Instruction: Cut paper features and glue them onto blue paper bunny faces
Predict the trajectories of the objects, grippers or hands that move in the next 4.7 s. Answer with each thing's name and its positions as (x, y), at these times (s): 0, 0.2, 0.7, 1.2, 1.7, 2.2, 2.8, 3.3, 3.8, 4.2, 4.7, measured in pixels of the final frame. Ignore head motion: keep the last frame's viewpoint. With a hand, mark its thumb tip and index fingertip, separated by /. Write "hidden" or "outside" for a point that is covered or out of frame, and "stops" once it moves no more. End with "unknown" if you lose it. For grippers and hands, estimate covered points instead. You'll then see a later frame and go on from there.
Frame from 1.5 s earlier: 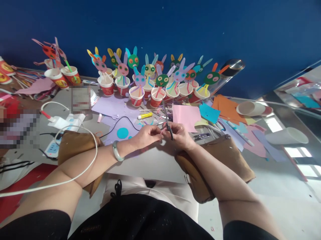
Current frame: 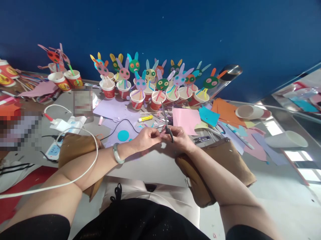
black-handled scissors: (167, 125) (167, 125) (168, 124) (178, 116) (170, 123) (179, 117) (176, 122) (176, 118) (169, 124) (169, 125) (167, 127)
small pink paper piece: (162, 133) (163, 133) (163, 132) (166, 127) (163, 134) (167, 134) (165, 140) (163, 129) stops
left hand: (164, 138)/(159, 142) (163, 140)/(160, 142) (164, 140)/(159, 142) (163, 137)/(159, 140) (164, 138)/(161, 142) (164, 139)/(160, 142) (170, 136)/(170, 144) (167, 130)/(161, 134) (164, 128)/(161, 133) (165, 130)/(161, 135) (166, 131)/(161, 134)
right hand: (161, 137)/(164, 137) (161, 136)/(166, 136) (161, 136)/(167, 135) (170, 125)/(172, 130) (163, 133)/(167, 133) (170, 128)/(172, 131) (170, 135)/(170, 134) (168, 128)/(170, 131) (160, 132)/(167, 135) (160, 134)/(166, 136) (161, 137)/(166, 138)

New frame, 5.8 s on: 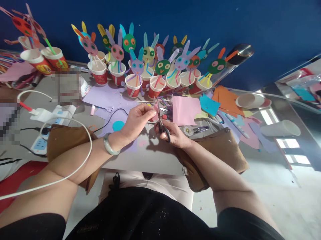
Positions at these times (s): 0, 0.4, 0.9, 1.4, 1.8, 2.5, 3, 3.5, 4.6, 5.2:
black-handled scissors: (160, 121) (160, 121) (160, 121) (161, 121) (171, 113) (169, 116) (166, 118) (162, 120) stops
small pink paper piece: (156, 117) (156, 117) (155, 116) (156, 116) (158, 118) (162, 121) (157, 117) (155, 114) stops
left hand: (156, 111)/(154, 115) (157, 112)/(153, 115) (157, 112)/(153, 115) (158, 111)/(154, 115) (163, 114)/(156, 119) (165, 120)/(159, 124) (158, 113)/(155, 118) (157, 111)/(153, 116) stops
right hand: (161, 136)/(159, 133) (163, 136)/(160, 134) (163, 136)/(161, 135) (164, 136)/(162, 135) (163, 126)/(165, 127) (160, 128)/(165, 130) (161, 132)/(164, 131) (162, 133)/(163, 134) (160, 135)/(162, 134) (163, 136)/(163, 135)

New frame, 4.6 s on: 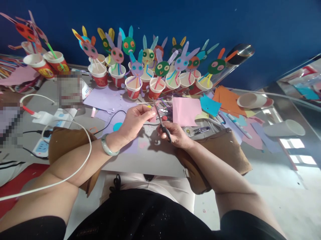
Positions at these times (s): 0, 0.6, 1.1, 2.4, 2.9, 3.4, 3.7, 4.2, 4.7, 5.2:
black-handled scissors: (161, 122) (161, 122) (161, 122) (162, 121) (165, 122) (164, 122) (165, 123) (165, 122) (174, 115) (175, 116)
small pink paper piece: (154, 115) (154, 116) (154, 116) (153, 117) (154, 119) (154, 121) (154, 121) (154, 121) (157, 118) (168, 139)
left hand: (155, 112)/(151, 118) (155, 113)/(151, 119) (155, 113)/(150, 119) (155, 113)/(150, 118) (156, 116)/(151, 119) (157, 117)/(151, 119) (157, 118)/(151, 120) (157, 118)/(151, 120) (160, 115)/(155, 120) (174, 136)/(167, 141)
right hand: (160, 137)/(162, 136) (162, 138)/(163, 136) (161, 138)/(164, 136) (164, 139)/(169, 135) (164, 140)/(174, 133) (165, 140)/(176, 133) (165, 139)/(176, 133) (165, 140)/(176, 133) (169, 130)/(173, 129) (171, 136)/(164, 131)

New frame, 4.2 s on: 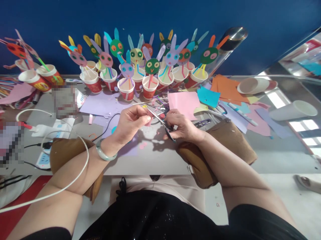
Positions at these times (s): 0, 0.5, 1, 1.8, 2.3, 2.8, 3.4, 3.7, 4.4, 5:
black-handled scissors: (160, 121) (169, 112) (170, 114) (164, 116) (162, 118) (166, 114) (158, 121) (158, 121) (158, 121) (162, 116)
small pink paper piece: (148, 121) (151, 118) (164, 138) (159, 132) (159, 129) (152, 121) (149, 119) (150, 119) (149, 120) (148, 117)
left hand: (150, 117)/(145, 121) (154, 114)/(149, 120) (170, 134)/(164, 140) (162, 128)/(161, 132) (159, 132)/(156, 133) (153, 116)/(150, 120) (151, 116)/(147, 120) (151, 116)/(147, 121) (150, 116)/(147, 121) (150, 114)/(146, 118)
right hand: (163, 139)/(174, 130) (165, 128)/(171, 127) (168, 134)/(161, 129) (162, 131)/(165, 129) (158, 130)/(164, 130) (166, 131)/(162, 127) (161, 142)/(163, 136) (162, 141)/(164, 136) (162, 141)/(163, 135) (163, 131)/(163, 131)

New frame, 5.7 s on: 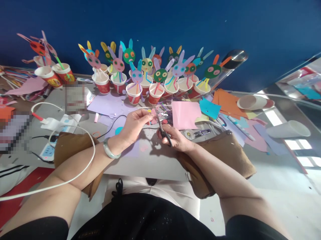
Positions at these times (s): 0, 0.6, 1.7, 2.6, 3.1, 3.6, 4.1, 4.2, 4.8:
black-handled scissors: (161, 127) (169, 120) (168, 118) (169, 119) (169, 119) (161, 126) stops
small pink paper piece: (153, 115) (153, 116) (159, 124) (159, 123) (158, 124) (154, 121) stops
left hand: (155, 115)/(152, 119) (155, 114)/(152, 118) (162, 122)/(158, 125) (160, 125)/(158, 127) (161, 122)/(157, 126) (157, 119)/(154, 122) stops
right hand: (162, 142)/(162, 139) (165, 130)/(164, 132) (159, 130)/(161, 129) (159, 129)/(161, 130) (158, 129)/(164, 131) (159, 139)/(160, 138) stops

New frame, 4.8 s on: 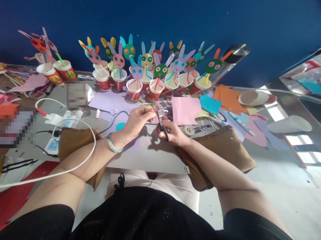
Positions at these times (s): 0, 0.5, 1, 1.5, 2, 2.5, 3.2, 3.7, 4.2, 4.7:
black-handled scissors: (160, 121) (163, 118) (192, 131) (232, 148) (274, 160) (252, 153) (248, 154) stops
small pink paper piece: (154, 117) (154, 115) (152, 108) (152, 110) (155, 116) (155, 119) (155, 114) (158, 120) (156, 124) (145, 140)
left hand: (156, 114)/(153, 118) (157, 113)/(153, 118) (156, 109)/(152, 112) (156, 114)/(150, 110) (161, 120)/(156, 120) (163, 124)/(155, 120) (161, 118)/(158, 113) (159, 118)/(152, 114) (155, 125)/(155, 116) (130, 111)/(135, 106)
right hand: (158, 135)/(161, 135) (160, 126)/(163, 130) unknown

